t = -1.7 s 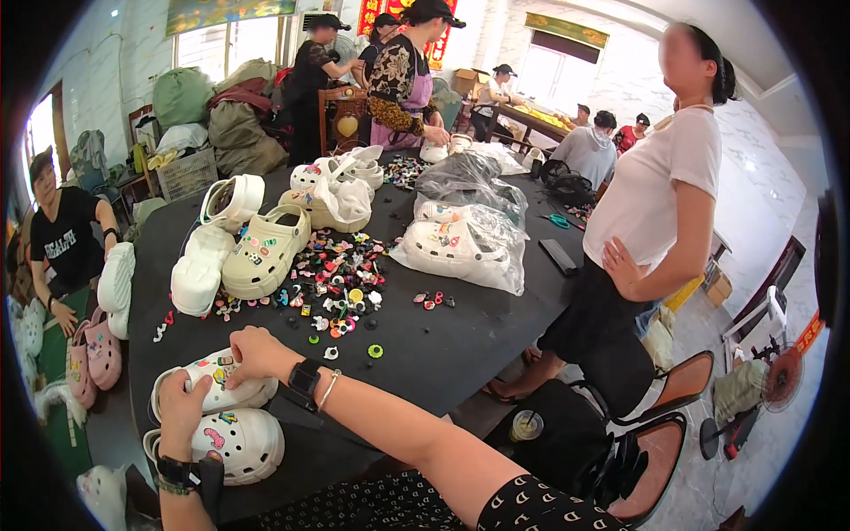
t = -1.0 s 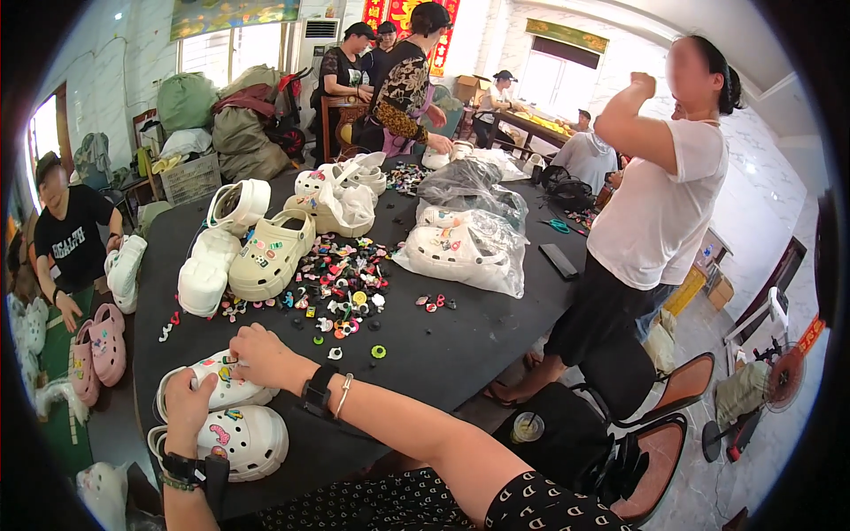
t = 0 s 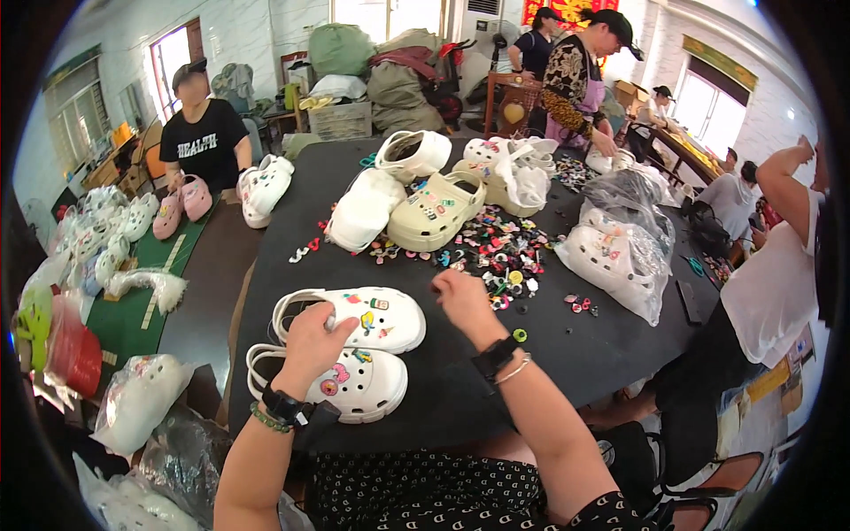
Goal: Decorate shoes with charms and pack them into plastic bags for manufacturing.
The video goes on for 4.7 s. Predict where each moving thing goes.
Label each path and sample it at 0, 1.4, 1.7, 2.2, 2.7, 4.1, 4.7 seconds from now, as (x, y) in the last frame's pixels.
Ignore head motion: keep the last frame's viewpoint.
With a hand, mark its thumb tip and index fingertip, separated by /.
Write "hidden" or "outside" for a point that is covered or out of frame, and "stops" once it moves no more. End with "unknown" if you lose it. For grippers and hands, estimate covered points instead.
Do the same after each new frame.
right hand: (439, 281)/(435, 285) (376, 303)/(379, 302) (375, 302)/(379, 294) (374, 318)/(380, 287) (372, 301)/(370, 292) (389, 315)/(384, 295) (389, 308)/(387, 302)

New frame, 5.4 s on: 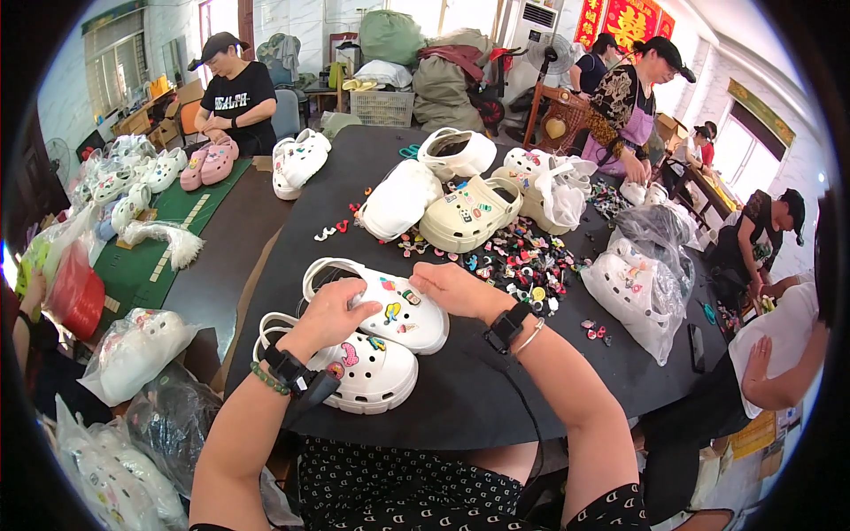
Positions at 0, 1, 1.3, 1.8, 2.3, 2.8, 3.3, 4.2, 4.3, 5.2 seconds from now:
white clog with colorful charms: (382, 305) (376, 306) (381, 305) (384, 307) (382, 304) (381, 302) (387, 298) (266, 246) (253, 241) (181, 262)
white clog with pink charms: (356, 370) (356, 370) (356, 370) (356, 370) (356, 370) (338, 368) (349, 358) (283, 311) (272, 300) (230, 258)
left hand: (379, 309)/(358, 304) (372, 308)/(357, 303) (369, 304)/(358, 296) (380, 305)/(365, 299) (382, 304)/(361, 302) (302, 318)/(334, 296) (316, 334)/(340, 289) (251, 302)/(244, 306) (238, 293)/(232, 300) (281, 214)/(274, 204)
right hand: (411, 288)/(420, 286) (404, 315)/(403, 298) (409, 310)/(409, 300) (424, 323)/(419, 313) (425, 316)/(422, 306) (485, 364)/(490, 349) (493, 375)/(498, 364) (492, 376)/(497, 366) (493, 377)/(498, 368) (480, 378)/(487, 365)

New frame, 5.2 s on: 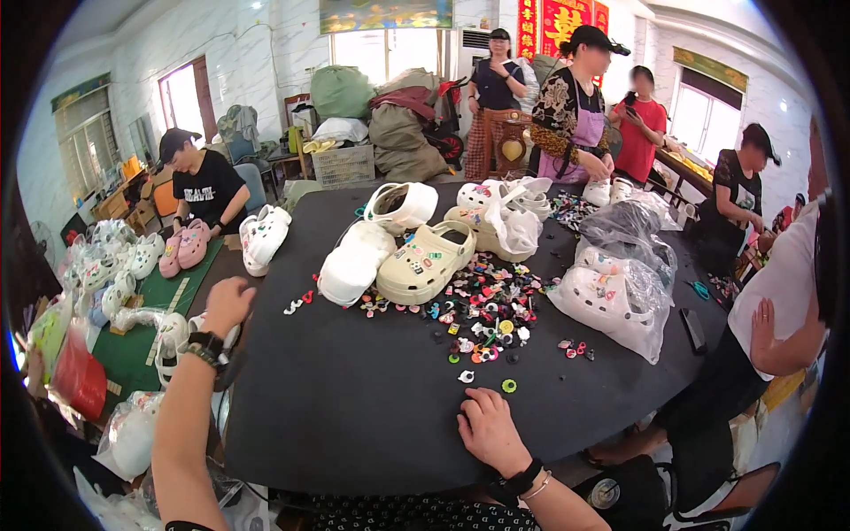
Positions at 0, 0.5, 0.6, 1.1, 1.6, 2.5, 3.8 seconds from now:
beige clog with golf charms: (425, 264) (442, 260) (438, 257) (455, 180) (376, 163) (278, 282) (337, 413)
beige clog with smiley charm: (498, 236) (498, 236) (498, 236) (514, 223) (446, 425) (367, 435) (467, 369)
crumpled clear plastic bag: (515, 226) (515, 226) (515, 226) (535, 197) (460, 337) (362, 357) (424, 383)
left hand: (252, 294)/(244, 284) (454, 265)/(451, 234) (450, 275)/(442, 245) (479, 207)/(484, 182) (318, 196)/(320, 167) (265, 328)/(259, 320) (307, 427)/(311, 419)
right hand: (462, 420)/(466, 407) (451, 426)/(457, 410) (451, 426)/(457, 410) (452, 423)/(456, 406) (458, 425)/(461, 396) (424, 448)/(428, 377) (439, 463)/(422, 439)

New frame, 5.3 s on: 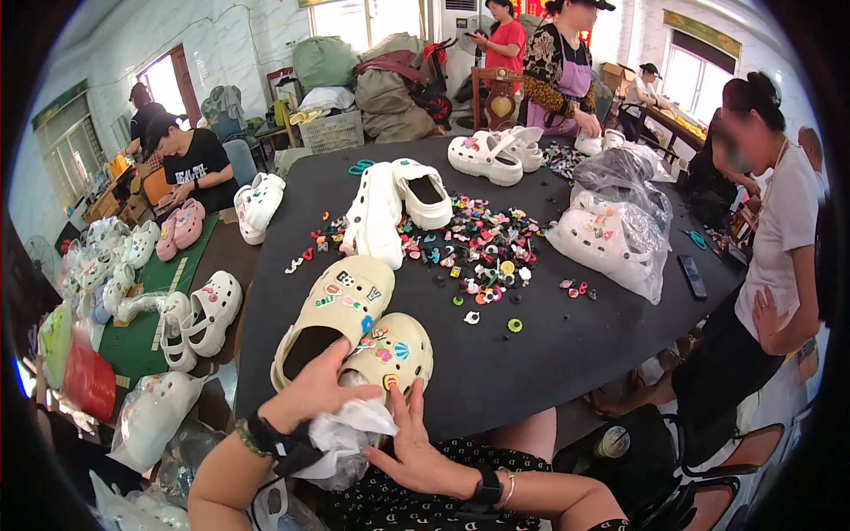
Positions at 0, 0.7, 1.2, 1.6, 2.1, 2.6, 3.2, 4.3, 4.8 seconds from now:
crumpled clear plastic bag: (348, 438) (350, 440) (353, 439) (349, 438) (356, 437) (356, 439) (360, 438) stops
small shoe charm: hidden hidden hidden hidden hidden (399, 331) (423, 305) hidden hidden
left hand: (376, 388)/(363, 345) (366, 387)/(346, 330) (369, 382)/(356, 338) (368, 383)/(354, 340) (370, 382)/(355, 338) (373, 380)/(356, 337) (376, 380)/(358, 337) (382, 384)/(345, 319) (378, 381)/(345, 318)
right hand: (363, 449)/(397, 386) (410, 369)/(407, 325) (406, 371)/(395, 333) (404, 360)/(390, 339) (406, 352)/(394, 335) (406, 341)/(397, 329) (427, 294)/(421, 299) (390, 344)/(381, 328) (378, 320)/(382, 320)

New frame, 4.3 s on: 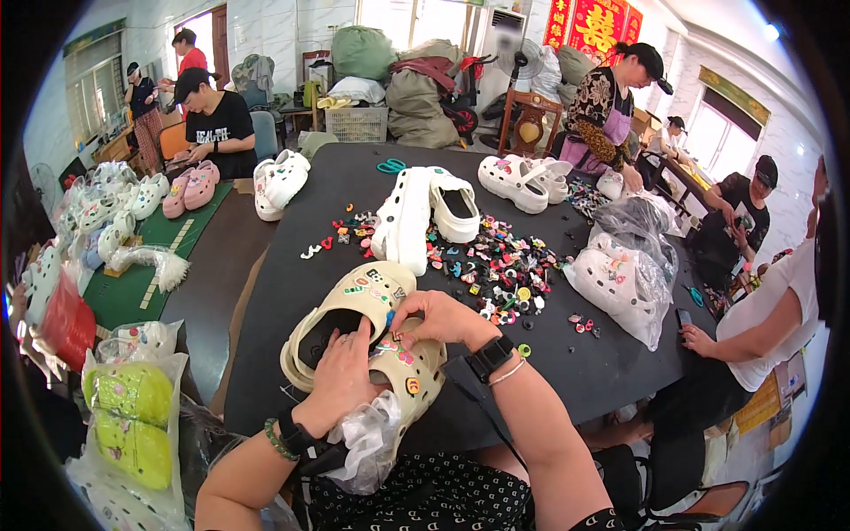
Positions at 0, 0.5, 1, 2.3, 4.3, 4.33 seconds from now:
beige clog with golf charms: (349, 319) (350, 317) (353, 317) (370, 312) stops
crumpled clear plastic bag: (367, 441) (363, 437) (360, 433) (335, 422) (352, 421) (351, 421)
left hand: (387, 387)/(362, 317) (383, 384)/(361, 316) (384, 378)/(372, 317) (372, 371)/(389, 352) (384, 374)/(397, 351) (383, 374)/(397, 351)
right hand: (404, 350)/(396, 332) (396, 324)/(400, 325) (458, 289)/(465, 289) (412, 289)/(406, 272) (403, 295)/(393, 283) (403, 294)/(394, 284)

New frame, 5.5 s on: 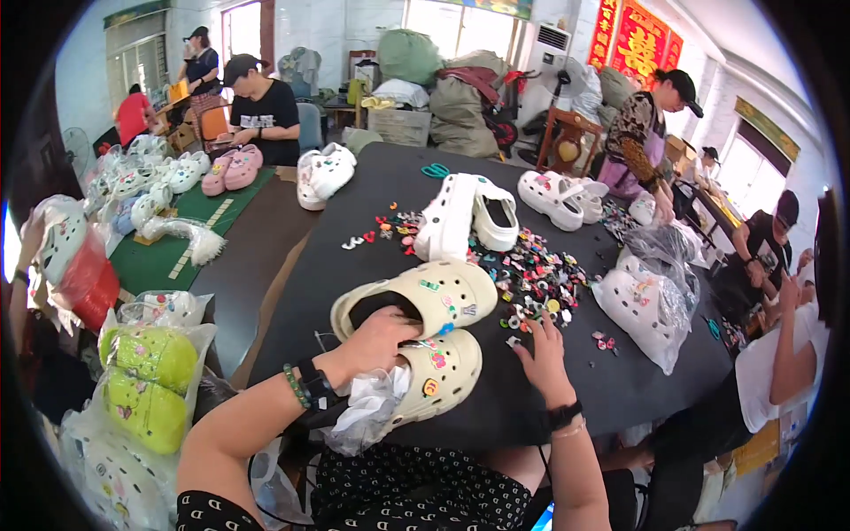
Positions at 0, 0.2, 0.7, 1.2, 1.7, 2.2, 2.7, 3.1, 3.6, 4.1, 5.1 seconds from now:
beige clog with golf charms: (418, 301) (428, 305) (420, 305) (420, 305) (423, 304) (407, 308) (321, 258) (189, 230) (181, 269) (181, 269) hidden
beige clog with smiley charm: (428, 378) (428, 384) (421, 383) (423, 382) (418, 381) (422, 377) (354, 323) (235, 235) (232, 251) (232, 251) hidden
crumpled clear plastic bag: (368, 409) (361, 406) (349, 393) (385, 397) (382, 378) (387, 378) (317, 310) (212, 232) (223, 231) (223, 231) hidden
bagged pair of lime green clogs: (149, 385) (149, 385) (149, 385) (149, 385) (149, 385) (149, 385) (149, 385) (149, 385) (149, 385) (162, 383) (289, 292)
left hand: (409, 362)/(427, 334) (410, 366)/(421, 325) (330, 336)/(356, 319) (387, 393)/(388, 371) (379, 374)/(401, 319) (390, 365)/(380, 344) (305, 305)/(304, 297) (201, 232)/(195, 235) (146, 282)/(126, 281) (108, 278)/(106, 282) (184, 255)/(175, 286)
right hand: (520, 348)/(531, 323) (522, 375)/(538, 352) (522, 377)/(529, 365) (521, 377)/(526, 366) (526, 377)/(530, 368) (527, 376)/(529, 367) (533, 375)/(534, 368) (532, 377)/(533, 370) (534, 376)/(535, 369) (526, 376)/(529, 368) (520, 377)/(522, 369)

